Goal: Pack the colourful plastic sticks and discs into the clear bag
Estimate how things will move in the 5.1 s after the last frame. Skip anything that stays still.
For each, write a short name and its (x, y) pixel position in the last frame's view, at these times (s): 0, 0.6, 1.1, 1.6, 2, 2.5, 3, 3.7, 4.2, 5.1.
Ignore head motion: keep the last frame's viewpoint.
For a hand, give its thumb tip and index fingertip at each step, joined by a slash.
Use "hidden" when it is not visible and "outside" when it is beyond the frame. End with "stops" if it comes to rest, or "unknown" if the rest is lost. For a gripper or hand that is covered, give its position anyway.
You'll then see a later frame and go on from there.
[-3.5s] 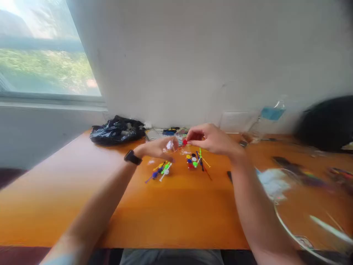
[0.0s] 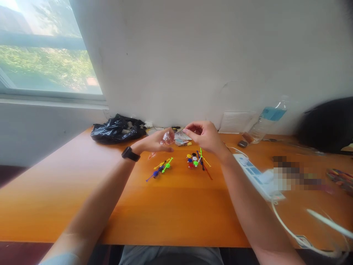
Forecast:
red stick with disc: hidden hidden hidden hidden hidden hidden hidden (158, 145) (163, 148) (168, 153)
green stick with disc: (167, 166) (167, 166) (169, 165) (179, 164) (186, 133) (178, 142) (175, 141) (171, 133) (171, 135) (171, 142)
left hand: (173, 150)/(174, 141) (171, 151)/(171, 142) (170, 150)/(170, 143) (170, 150)/(169, 142) (171, 151)/(171, 142) (173, 150)/(172, 141) (172, 150)/(173, 139) (171, 137)/(169, 128) unknown
right hand: (184, 131)/(185, 134) (176, 164)/(169, 161) (174, 165)/(171, 164) (180, 165)/(179, 166) (190, 132)/(189, 136) (185, 138)/(184, 136) (184, 134)/(184, 133) (188, 122)/(191, 127) (168, 145)/(171, 126) (175, 145)/(176, 143)

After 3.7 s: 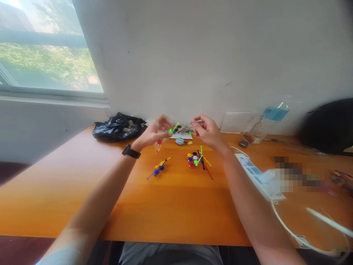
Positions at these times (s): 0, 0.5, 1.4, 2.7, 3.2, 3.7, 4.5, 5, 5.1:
clear plastic bag: (172, 133) (173, 135) (172, 144) (174, 144) (169, 140) (161, 144) (165, 142) (177, 141) (177, 141)
red stick with disc: (159, 143) (164, 147) (169, 152) (171, 149) (165, 147) (166, 147) (167, 148) (172, 150) (172, 150)
green stick with disc: (173, 130) (173, 132) (172, 141) (174, 140) (164, 135) (161, 138) (160, 138) (173, 138) (173, 138)
yellow stick with disc: (163, 162) (163, 162) (163, 162) (163, 162) (163, 162) (163, 160) (175, 140) (188, 123) (188, 124)
right hand: (190, 121)/(192, 125) (169, 144)/(173, 125) (176, 144)/(177, 142) (175, 139)/(177, 140) (174, 142)/(176, 142) (170, 159)/(169, 161) (178, 136)/(176, 136) (199, 118)/(197, 118) (198, 119)/(195, 119)

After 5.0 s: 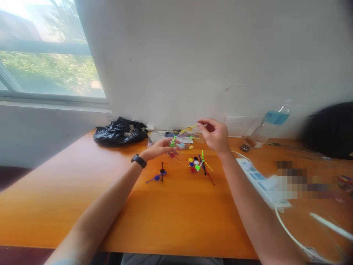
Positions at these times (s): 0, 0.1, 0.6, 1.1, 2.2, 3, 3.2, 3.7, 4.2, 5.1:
clear plastic bag: (178, 146) (178, 146) (181, 145) (178, 146) (167, 145) (171, 147) (172, 148) (179, 146) (179, 147) (164, 146)
green stick with disc: (173, 143) (173, 143) (176, 144) (175, 143) (167, 141) (169, 143) (169, 144) (175, 146) (177, 146) (163, 142)
yellow stick with disc: (189, 129) (189, 130) (188, 137) (182, 139) hidden hidden hidden hidden hidden hidden
blue stick with disc: (157, 177) (157, 177) (157, 177) (157, 177) (157, 177) (161, 156) (180, 136) (190, 130) (184, 144) hidden
left hand: (177, 149)/(180, 143) (179, 150)/(182, 143) (181, 152)/(187, 143) (180, 148)/(185, 139) (173, 146)/(172, 144) (171, 153)/(172, 149) (173, 152)/(175, 146) (179, 155)/(181, 148) (180, 156)/(184, 147) (172, 146)/(169, 142)
right hand: (199, 123)/(197, 123) (198, 124)/(196, 124) (193, 130)/(191, 130) (188, 135)/(186, 135) (169, 151)/(169, 152) (164, 151)/(157, 147) (184, 131)/(182, 128) (196, 124)/(193, 124) (186, 135)/(183, 135) (168, 174)/(166, 174)

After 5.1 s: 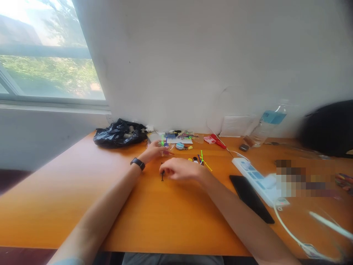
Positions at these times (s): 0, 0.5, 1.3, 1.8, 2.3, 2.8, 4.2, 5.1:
clear plastic bag: (164, 147) (165, 150) (177, 148) (175, 145) (172, 169) (173, 179) (174, 186) (175, 195)
red stick with disc: hidden hidden hidden hidden (173, 178) (172, 192) (176, 201) (177, 211)
white stick with disc: hidden hidden hidden hidden hidden (166, 186) (167, 192) (167, 200)
green stick with disc: (162, 143) (166, 144) (173, 147) (171, 142) (166, 165) (168, 177) (169, 184) (168, 190)
yellow stick with disc: hidden hidden hidden hidden (171, 165) hidden (178, 193) (178, 202)
blue stick with disc: hidden hidden (177, 147) (175, 156) (173, 170) (171, 180) (174, 189) (173, 196)
black stick with disc: (162, 172) (169, 152) (183, 146) (177, 144) (169, 168) (173, 176) (178, 185) (179, 194)
left hand: (171, 147)/(168, 143) (171, 153)/(171, 147) (176, 158)/(179, 149) (175, 153)/(177, 143) (158, 136)/(174, 144) (175, 167)/(174, 174) (166, 165)/(168, 165) (176, 171)/(174, 173)
right hand: (168, 175)/(166, 175) (169, 146)/(167, 149) (186, 137)/(185, 139) (181, 142)/(180, 139) (179, 156)/(181, 160) (183, 165)/(186, 156) (187, 165)/(183, 165) (177, 170)/(176, 173)

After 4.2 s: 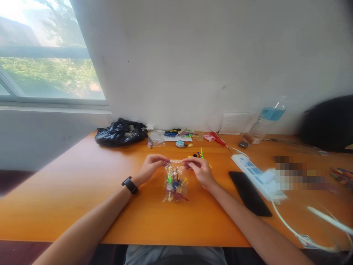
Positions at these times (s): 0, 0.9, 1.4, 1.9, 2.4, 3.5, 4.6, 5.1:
clear plastic bag: (175, 182) (176, 191) (178, 186) (177, 180) (174, 186) (175, 183) (176, 184) (182, 142)
red stick with disc: (178, 197) (178, 206) (180, 200) (179, 193) (175, 197) (177, 194) (178, 194) hidden
green stick with disc: (170, 180) (169, 186) (173, 182) (170, 177) (169, 179) (169, 178) (170, 177) (185, 137)
yellow stick with disc: (179, 188) (180, 198) (182, 192) (181, 185) (177, 190) (178, 189) (180, 187) hidden
blue stick with disc: (175, 185) (175, 192) (178, 187) (176, 181) (174, 184) (174, 183) (176, 182) (181, 141)
black stick with disc: (179, 181) (180, 189) (182, 185) (180, 178) (178, 181) (178, 180) (178, 179) hidden
left hand: (167, 162)/(169, 162) (177, 167)/(174, 170) (172, 163)/(170, 167) (169, 162)/(170, 161) (175, 167)/(175, 164) (175, 168)/(174, 159) (173, 163)/(173, 170) (158, 149)/(163, 156)
right hand: (187, 162)/(183, 162) (178, 167)/(177, 170) (183, 165)/(183, 167) (187, 163)/(183, 161) (179, 169)/(177, 170) (184, 164)/(181, 166) (181, 168)/(175, 170) (199, 148)/(189, 149)

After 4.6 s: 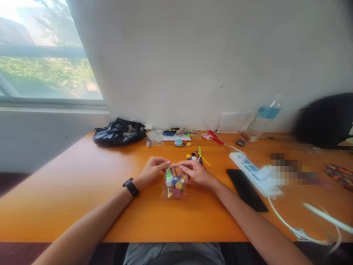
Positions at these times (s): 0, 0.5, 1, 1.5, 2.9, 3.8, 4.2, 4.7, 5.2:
clear plastic bag: (175, 183) (181, 141) (179, 132) stops
green stick with disc: (169, 175) (183, 136) hidden hidden hidden hidden hidden hidden hidden
blue stick with disc: (174, 180) (179, 140) hidden hidden hidden hidden hidden hidden hidden
pile of colourful plastic discs: (191, 156) (191, 156) (191, 156) (191, 156) (173, 178) (171, 171) (171, 171) (175, 172) (177, 176)
bunch of colourful plastic sticks: (201, 158) (201, 158) (201, 158) (201, 155) (201, 153) (180, 162) (183, 164) stops
left hand: (172, 162)/(172, 169) (157, 149)/(162, 155) (165, 155)/(166, 159) (168, 162)/(168, 161) (179, 191)/(184, 166) (176, 174)/(179, 168) (177, 176)/(178, 170) (179, 177)/(182, 171) (180, 182)/(182, 172)
right hand: (179, 167)/(174, 169) (197, 147)/(187, 147) (203, 146)/(199, 145) (194, 152)/(196, 144) (191, 157)/(197, 150) (184, 170)/(178, 162) (189, 167)/(183, 165) (193, 160)/(189, 157) (188, 163)/(189, 166)

